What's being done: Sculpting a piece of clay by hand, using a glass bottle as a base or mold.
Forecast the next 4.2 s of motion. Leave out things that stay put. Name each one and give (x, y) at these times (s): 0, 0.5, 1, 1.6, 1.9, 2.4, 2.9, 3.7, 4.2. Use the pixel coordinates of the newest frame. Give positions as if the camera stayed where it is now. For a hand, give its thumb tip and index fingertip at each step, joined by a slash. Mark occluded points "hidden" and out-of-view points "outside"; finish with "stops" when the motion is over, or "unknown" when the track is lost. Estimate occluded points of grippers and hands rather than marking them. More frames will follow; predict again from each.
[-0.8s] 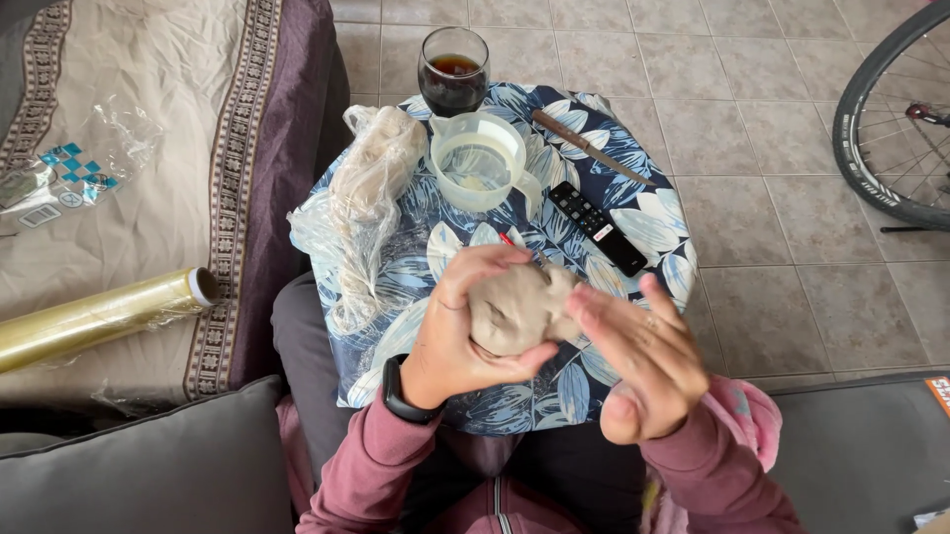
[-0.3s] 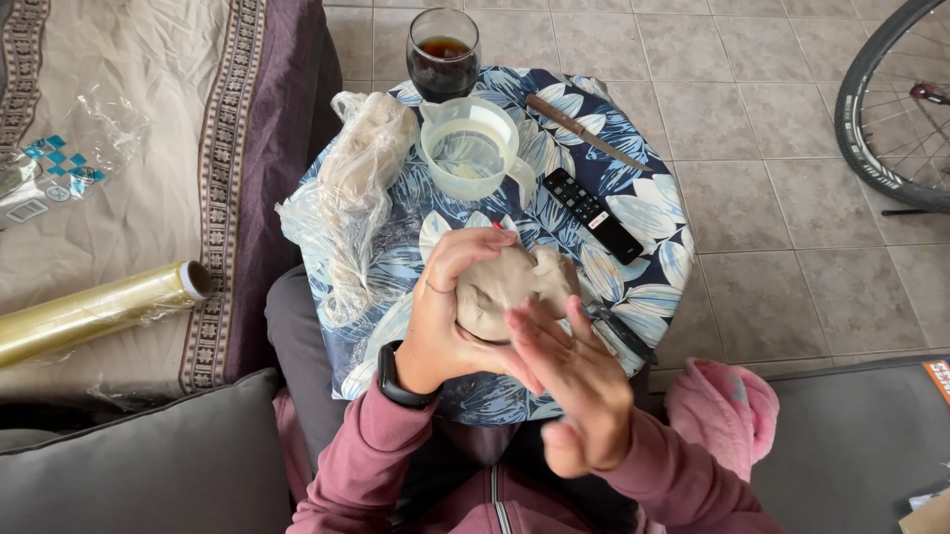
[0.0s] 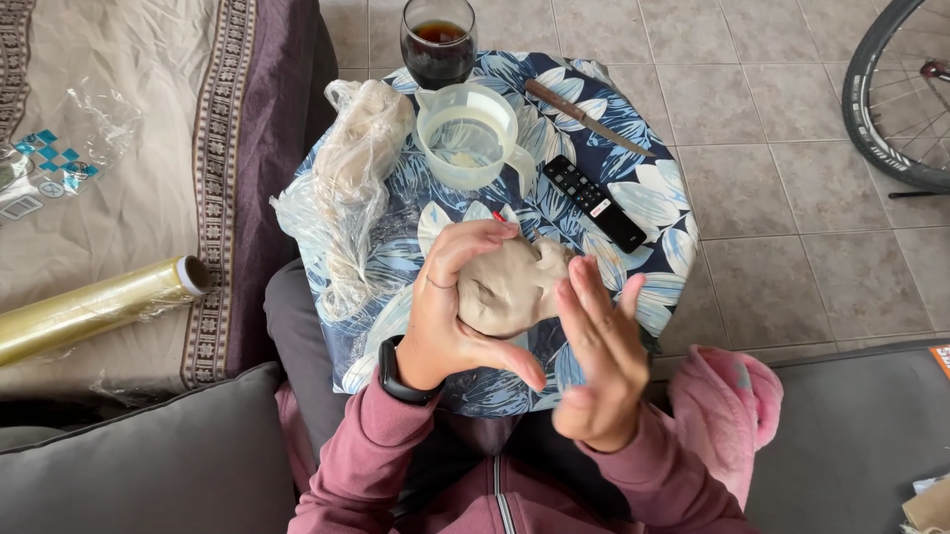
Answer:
lump of gray clay: (509, 286) (511, 290) (500, 293) (503, 281) (509, 305) (496, 301) (482, 291) (481, 295) (489, 313)
left hand: (534, 388)/(493, 240) (521, 394)/(492, 245) (520, 390)/(489, 242) (535, 369)/(472, 235) (526, 393)/(482, 261) (519, 390)/(459, 262) (488, 360)/(439, 245) (428, 291)/(428, 228) (470, 293)/(487, 236)
right hand: (585, 393)/(569, 285) (649, 406)/(572, 312) (567, 351)/(531, 288) (591, 412)/(635, 269) (555, 299)/(534, 240) (517, 304)/(517, 228) (521, 310)/(506, 227) (529, 324)/(517, 241) (533, 353)/(480, 225)

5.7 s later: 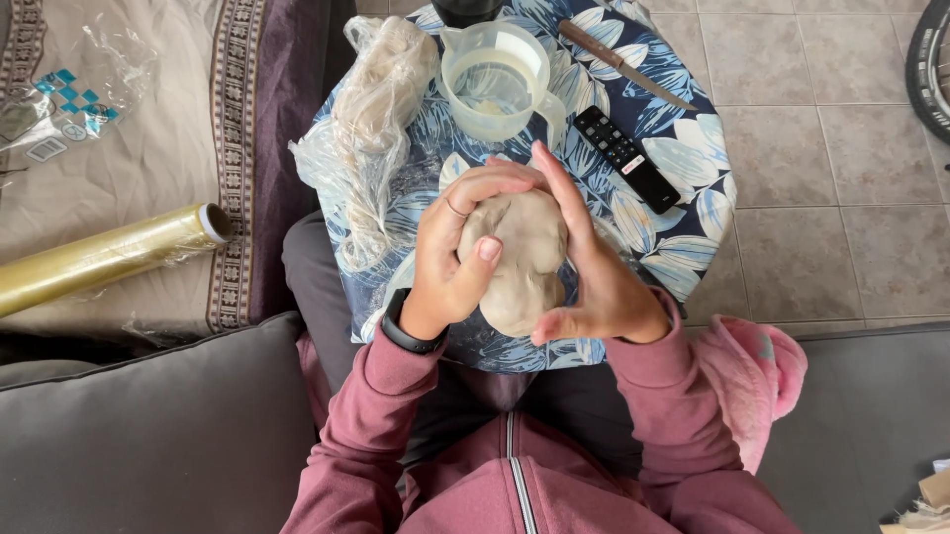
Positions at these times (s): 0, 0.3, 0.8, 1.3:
right hand: (543, 330)/(525, 154) (517, 323)/(527, 173) (523, 297)/(523, 174) (538, 235)/(511, 175)

